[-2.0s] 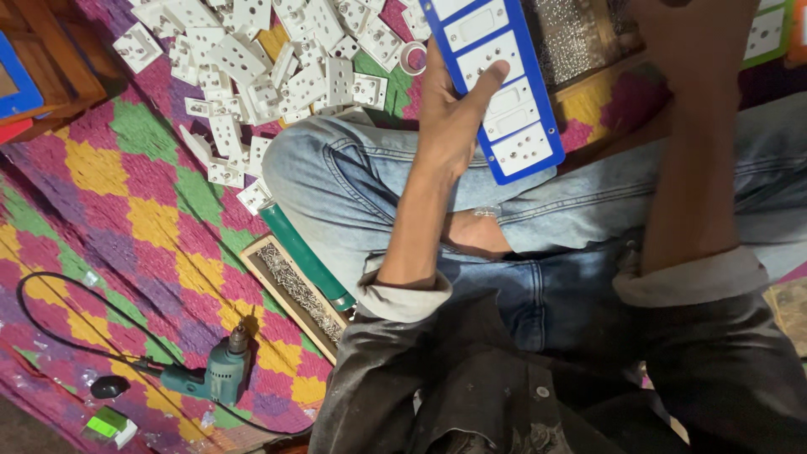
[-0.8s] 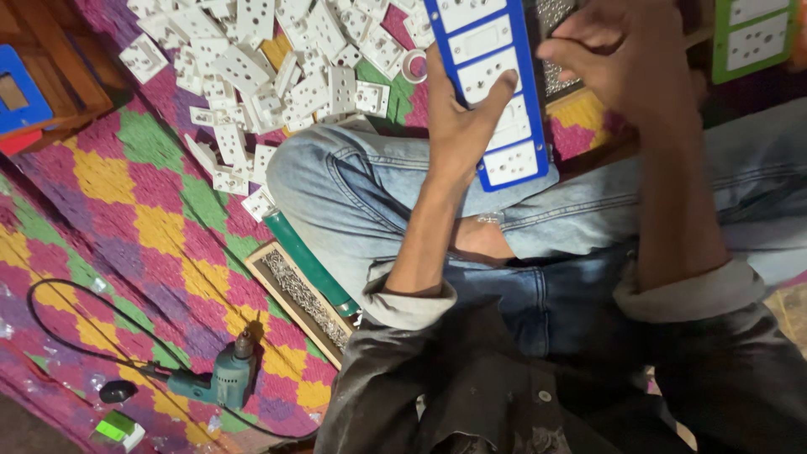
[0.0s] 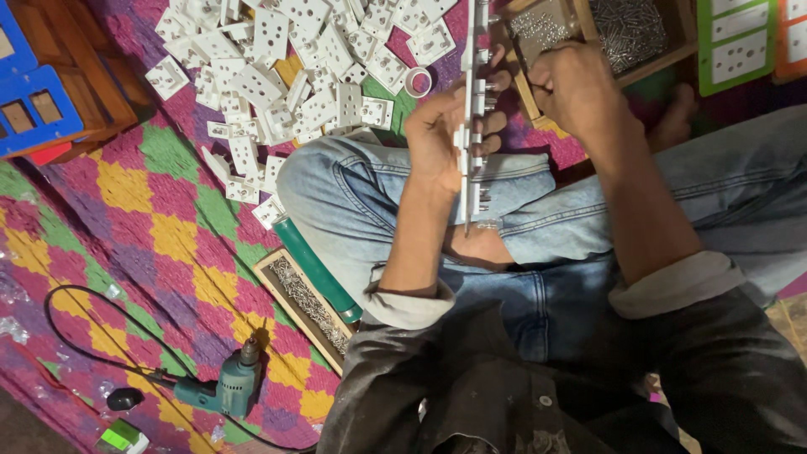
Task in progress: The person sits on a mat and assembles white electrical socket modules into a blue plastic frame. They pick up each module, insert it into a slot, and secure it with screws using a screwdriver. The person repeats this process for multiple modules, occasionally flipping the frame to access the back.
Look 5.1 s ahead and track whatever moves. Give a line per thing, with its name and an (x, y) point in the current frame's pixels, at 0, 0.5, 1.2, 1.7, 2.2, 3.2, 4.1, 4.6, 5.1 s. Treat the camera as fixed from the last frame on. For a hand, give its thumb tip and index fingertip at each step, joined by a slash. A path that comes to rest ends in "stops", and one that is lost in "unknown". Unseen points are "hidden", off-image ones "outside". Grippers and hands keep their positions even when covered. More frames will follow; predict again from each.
blue frame with white sockets and switches: (473, 96) (484, 91) (493, 91) (485, 94) (484, 96) (485, 96) (488, 91) (471, 68) (479, 66)
left hand: (457, 92)/(499, 54) (466, 91)/(519, 59) (474, 90)/(505, 89) (470, 90)/(493, 98) (471, 91)/(495, 97) (471, 90)/(509, 88) (466, 89)/(494, 89) (488, 88)/(461, 47) (512, 96)/(452, 34)
right hand: (539, 85)/(544, 83) (532, 79)/(543, 69) (512, 90)/(516, 80) (501, 99)/(503, 88) (497, 87)/(506, 83) (520, 106)/(508, 83) (526, 99)/(513, 84) (623, 43)/(620, 34) (597, 20)/(608, 11)

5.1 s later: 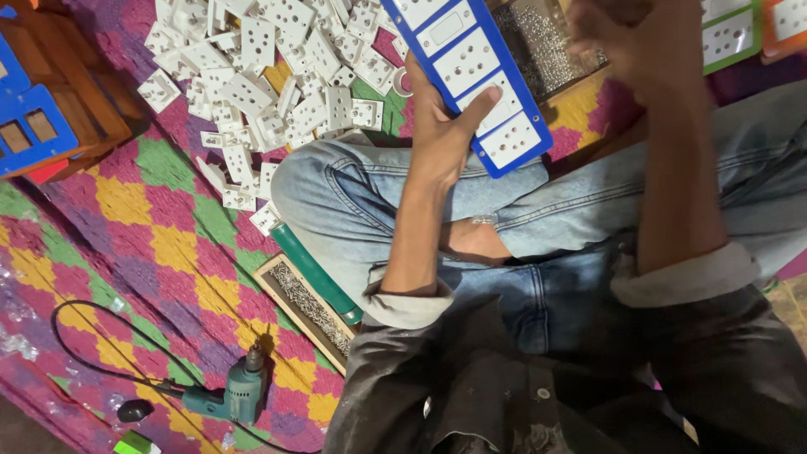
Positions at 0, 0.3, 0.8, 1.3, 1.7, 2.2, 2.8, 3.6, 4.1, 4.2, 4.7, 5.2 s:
blue frame with white sockets and switches: (465, 63) (461, 61) (448, 65) (441, 65) (442, 64) (445, 62) (436, 57) (423, 43) (422, 66) (425, 65) (422, 69) (428, 62)
left hand: (498, 91)/(437, 34) (490, 90)/(431, 37) (474, 95)/(412, 43) (471, 92)/(410, 43) (471, 92)/(406, 42) (470, 88)/(402, 35) (463, 87)/(387, 37) (467, 76)/(382, 36) (459, 87)/(405, 42) (460, 88)/(411, 42) (453, 92)/(419, 39) (450, 96)/(423, 47)
right hand: (577, 15)/(588, 6) (505, 76)/(512, 61) (490, 95)/(493, 82) (482, 94)/(485, 81) (484, 93)/(484, 83) (478, 91)/(480, 80) (488, 81)/(484, 60) (527, 43)/(514, 21) (528, 58)/(530, 63) (527, 62)/(531, 67) (514, 83)/(515, 78) (499, 101)/(506, 90)

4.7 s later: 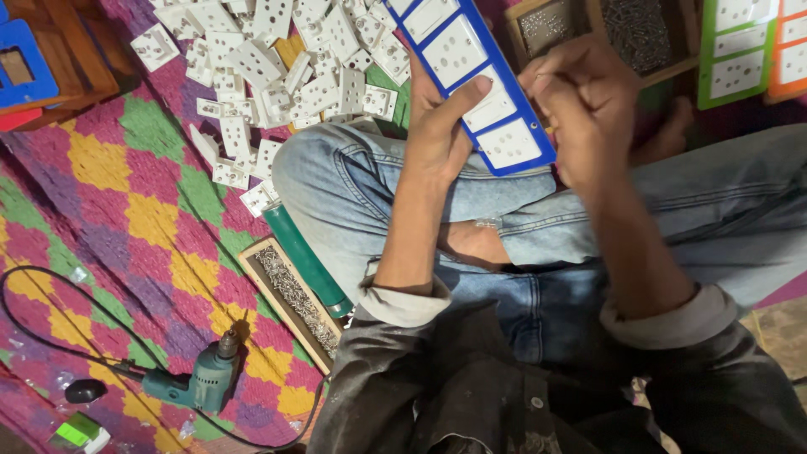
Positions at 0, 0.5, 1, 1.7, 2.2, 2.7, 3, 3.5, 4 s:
blue frame with white sockets and switches: (454, 53) (459, 46) (496, 60) (512, 59) (512, 60) (507, 58) (517, 57) (527, 57) (519, 56)
left hand: (484, 81)/(454, 20) (479, 85)/(453, 30) (475, 87)/(514, 59) (486, 88)/(521, 56) (487, 88)/(523, 54) (482, 91)/(524, 58) (487, 85)/(526, 62) (496, 86)/(536, 68) (488, 84)/(528, 66)
right hand: (548, 81)/(551, 75) (534, 97)/(544, 86) (518, 102)/(516, 93) (519, 109)/(523, 92) (510, 100)/(522, 87) (521, 100)/(523, 86) (523, 93)/(531, 85) (528, 91)/(525, 84) (531, 103)/(526, 86)

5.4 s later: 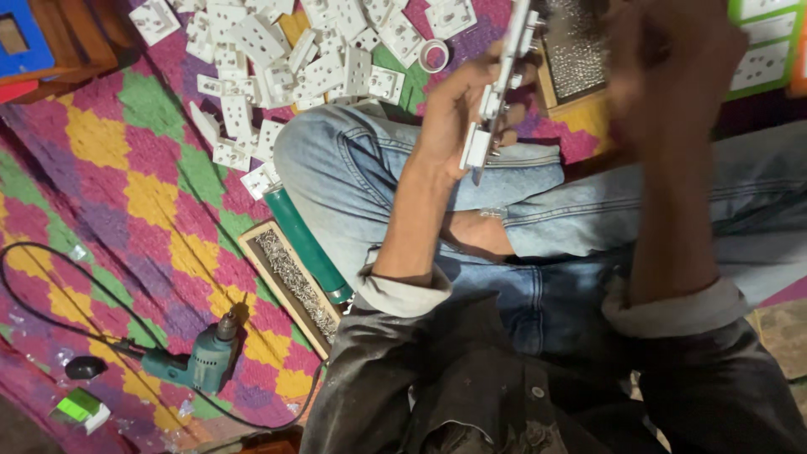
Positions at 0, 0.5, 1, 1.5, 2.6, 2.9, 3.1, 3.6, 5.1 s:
blue frame with white sockets and switches: (514, 35) (493, 9) (475, 1) outside (506, 8) (506, 7) (489, 11) (471, 21) (523, 22)
left hand: (491, 70)/(522, 38) (509, 84)/outside (517, 69)/outside (523, 67)/outside (527, 76)/outside (540, 68)/outside (535, 72)/outside (481, 87)/(472, 1) (489, 82)/(528, 33)
right hand: (618, 41)/(622, 42) (642, 48)/(641, 37) (615, 35)/(627, 25) (544, 63)/(551, 52) (543, 67)/(564, 59) (577, 40)/(584, 27) (583, 53)/(575, 17) (553, 70)/(558, 61) (522, 92)/(529, 75)

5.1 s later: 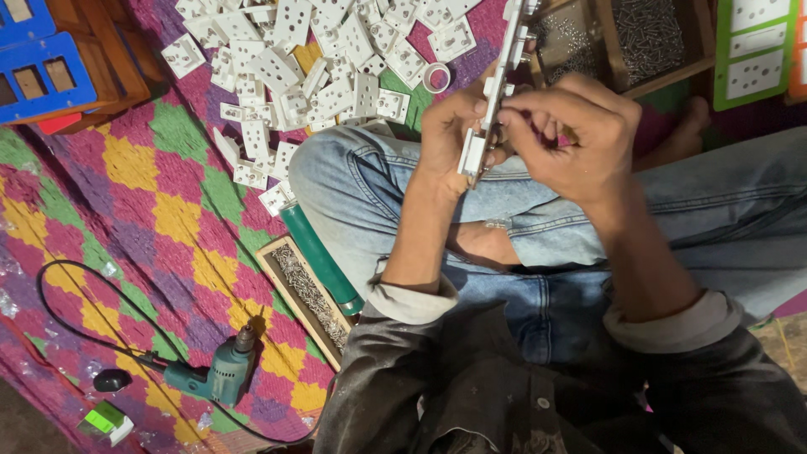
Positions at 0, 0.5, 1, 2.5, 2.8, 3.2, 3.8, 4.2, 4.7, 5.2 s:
blue frame with white sockets and switches: (509, 44) (501, 45) (498, 38) (461, 18) (467, 17) (485, 24) (472, 18) outside outside (513, 6)
left hand: (479, 102)/(517, 53) (474, 101)/(513, 69) (474, 99)/(513, 78) (518, 93)/(422, 27) (517, 97)/(431, 22) (519, 103)/(445, 24) (528, 91)/(450, 20) (524, 94)/(435, 17) (519, 91)/(432, 13) (488, 102)/(507, 23)
right hand: (509, 112)/(513, 97) (517, 116)/(507, 105) (517, 113)/(511, 101) (557, 99)/(568, 90) (539, 101)/(552, 92) (541, 106)/(549, 92) (537, 97)/(556, 74) (576, 76)/(566, 55) (561, 76)/(566, 76) (583, 42)/(587, 45)

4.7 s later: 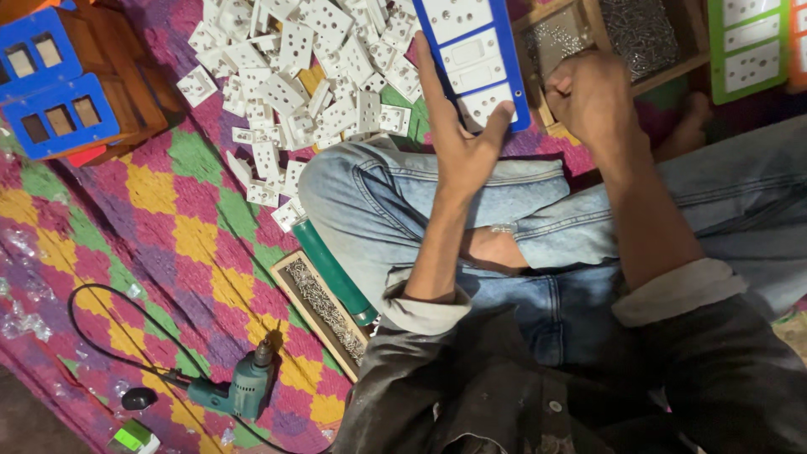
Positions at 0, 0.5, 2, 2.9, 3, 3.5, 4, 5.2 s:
blue frame with white sockets and switches: (458, 15) (496, 28) (504, 64) (502, 26) (495, 25) (508, 41) (498, 51) outside
left hand: (507, 105)/(422, 38) (478, 116)/(493, 43) (478, 109)/(503, 61) (473, 96)/(503, 52) (472, 97)/(501, 51) (462, 92)/(502, 40) (479, 80)/(513, 33) (782, 207)/outside
right hand: (550, 90)/(555, 90) (565, 58)/(570, 60) (516, 119)/(508, 108) (512, 103)/(514, 108) (510, 104)/(510, 109) (518, 72)/(535, 91) (539, 105)/(524, 99) outside

